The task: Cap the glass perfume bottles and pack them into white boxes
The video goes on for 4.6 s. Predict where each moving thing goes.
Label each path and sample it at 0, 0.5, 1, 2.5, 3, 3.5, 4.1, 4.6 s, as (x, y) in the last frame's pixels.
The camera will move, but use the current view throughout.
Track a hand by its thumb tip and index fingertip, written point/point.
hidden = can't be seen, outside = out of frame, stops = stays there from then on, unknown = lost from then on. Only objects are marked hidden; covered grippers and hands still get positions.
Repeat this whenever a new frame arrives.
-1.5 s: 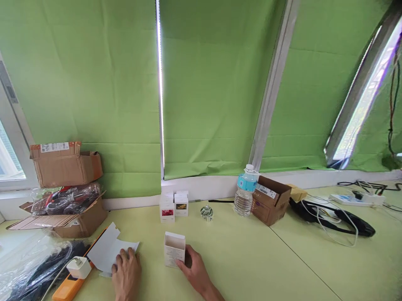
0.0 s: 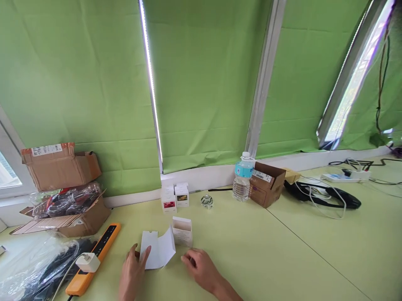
white perfume box with printed text: (182, 232) (182, 232) (182, 232) (182, 232) (182, 232) (187, 227) (171, 242) (194, 272)
white cardboard insert: (158, 249) (157, 258) (165, 255) (187, 271) (184, 267) (187, 268) (190, 256) (199, 232)
left hand: (146, 248)/(138, 246) (144, 258)/(147, 255) (156, 270)/(164, 254) (164, 244)/(156, 235) (178, 237)/(172, 223) (191, 238)/(186, 230) (177, 252)/(164, 233) (187, 265)/(183, 250)
right hand: (184, 257)/(185, 268) (178, 269)/(175, 271) (176, 278)/(172, 272) (189, 285)/(186, 271) (192, 288)/(188, 266) (192, 287)/(191, 276) (192, 252)/(188, 247) (203, 229)/(202, 233)

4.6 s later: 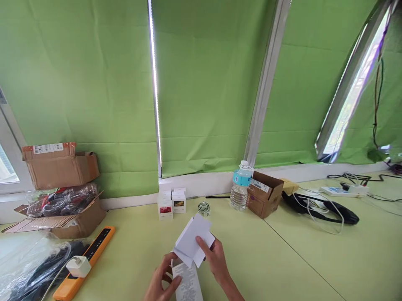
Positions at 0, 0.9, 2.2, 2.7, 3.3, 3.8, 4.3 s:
white perfume box with printed text: (187, 283) (187, 280) (189, 278) (182, 274) (180, 270) (180, 265) (178, 261)
white cardboard insert: (193, 240) (189, 245) (190, 248) (183, 249) (177, 252) (179, 254) (178, 255)
left hand: (180, 275)/(177, 258) (180, 276)/(174, 260) (182, 280)/(178, 258) (174, 270)/(172, 255) (170, 265)/(170, 253) (170, 265)/(169, 251) (172, 268)/(168, 249)
right hand: (198, 237)/(197, 241) (194, 245)/(190, 241) (191, 250)/(189, 241) (184, 253)/(184, 243) (181, 252)/(182, 242) (186, 255)/(183, 240) (183, 263)/(179, 263)

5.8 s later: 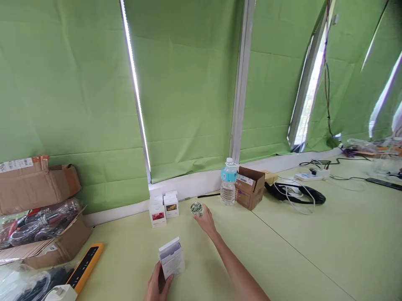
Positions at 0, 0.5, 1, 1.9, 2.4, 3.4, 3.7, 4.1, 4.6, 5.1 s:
faceted glass perfume bottle: (197, 208) (194, 206) (194, 214) (194, 240) stops
small perfume spray pump: hidden hidden hidden hidden (202, 216) (196, 230) stops
right hand: (195, 215)/(202, 205) (191, 210)/(197, 202) (193, 219)/(197, 207) (204, 219)/(203, 217) (200, 218)/(201, 213) (196, 232)/(193, 232) (197, 230)/(193, 229) (197, 231)/(193, 233) (196, 230)/(194, 235) (196, 231)/(193, 238)

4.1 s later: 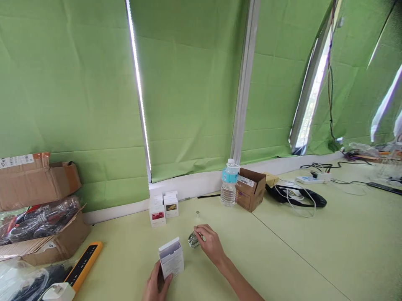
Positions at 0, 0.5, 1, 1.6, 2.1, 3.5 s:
right hand: (197, 232)/(193, 234) (196, 230)/(194, 236) (196, 231)/(193, 238) (196, 231)/(194, 239) (196, 230)/(194, 238) (201, 219)/(198, 213)

